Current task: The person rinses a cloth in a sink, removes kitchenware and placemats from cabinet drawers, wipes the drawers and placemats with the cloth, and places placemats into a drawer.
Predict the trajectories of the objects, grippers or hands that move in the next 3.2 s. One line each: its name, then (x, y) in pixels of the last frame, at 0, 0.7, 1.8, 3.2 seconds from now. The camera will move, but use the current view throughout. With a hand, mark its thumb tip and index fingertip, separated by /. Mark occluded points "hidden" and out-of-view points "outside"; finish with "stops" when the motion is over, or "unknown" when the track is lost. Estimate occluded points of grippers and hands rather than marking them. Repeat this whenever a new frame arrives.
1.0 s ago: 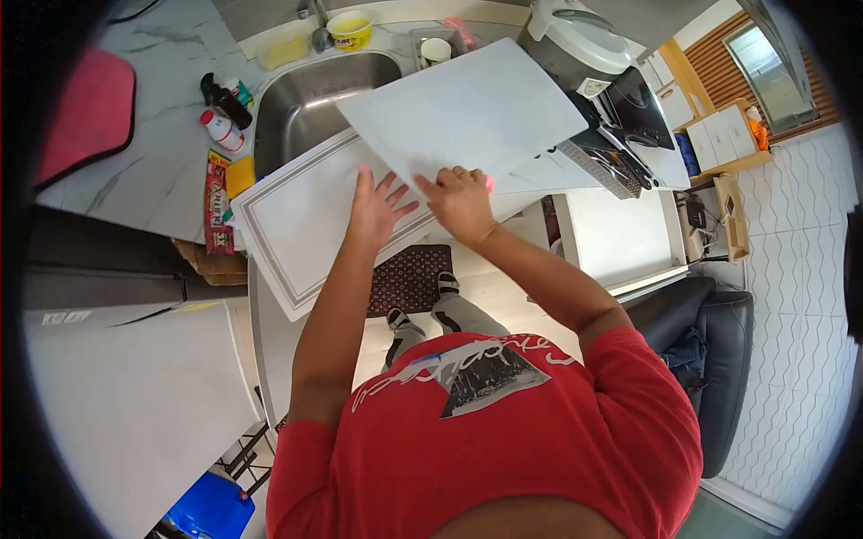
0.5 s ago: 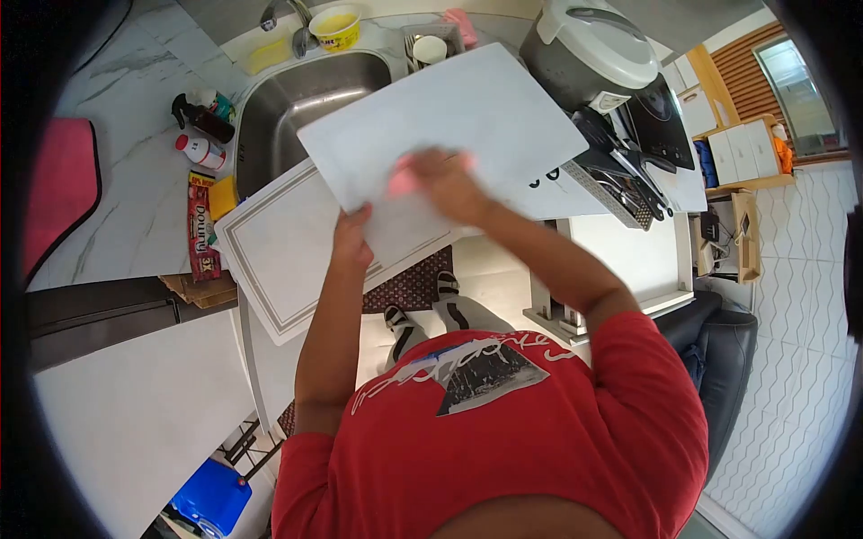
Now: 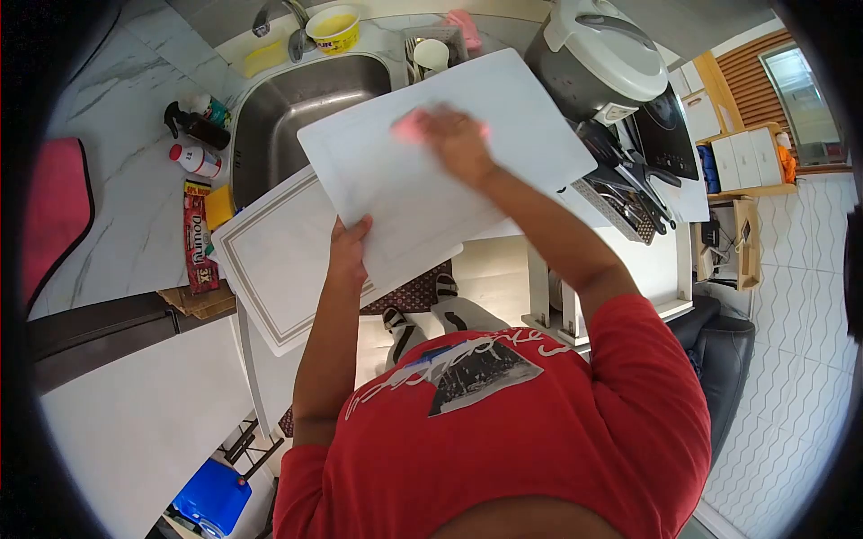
white placemat with beige border: (442, 162) (442, 170) (412, 148) (582, 458)
pink cloth: (431, 127) (497, 79) (509, 152) (637, 415)
left hand: (372, 216)/(366, 200) (369, 218)/(364, 203) (345, 210)/(338, 189) (530, 511)/(562, 510)
right hand: (445, 132)/(440, 114) (469, 85)/(469, 72) (505, 171)/(501, 159) (656, 389)/(634, 380)

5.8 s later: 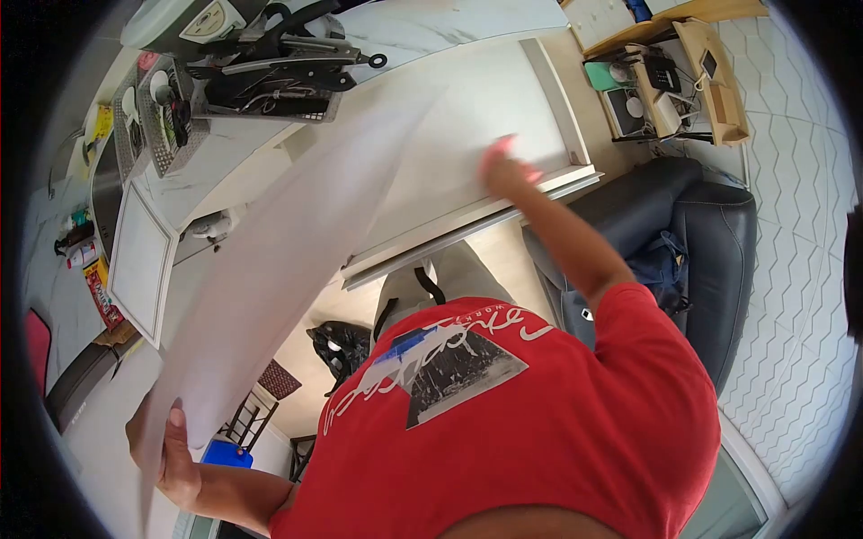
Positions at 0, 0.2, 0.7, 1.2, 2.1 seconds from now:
white placemat with beige border: (276, 256) (422, 275) (392, 159) (375, 157) (384, 161)
pink cloth: (507, 159) (514, 158) (539, 154) (405, 159) (353, 137)
left hand: (176, 420)/(156, 393) (301, 371)/(312, 325) (416, 238)/(434, 211) (371, 222)/(348, 187) (377, 235)/(353, 196)
right hand: (501, 178)/(500, 162) (432, 221)/(435, 213) (541, 135)/(544, 144) (418, 169)/(418, 137) (358, 144)/(352, 137)

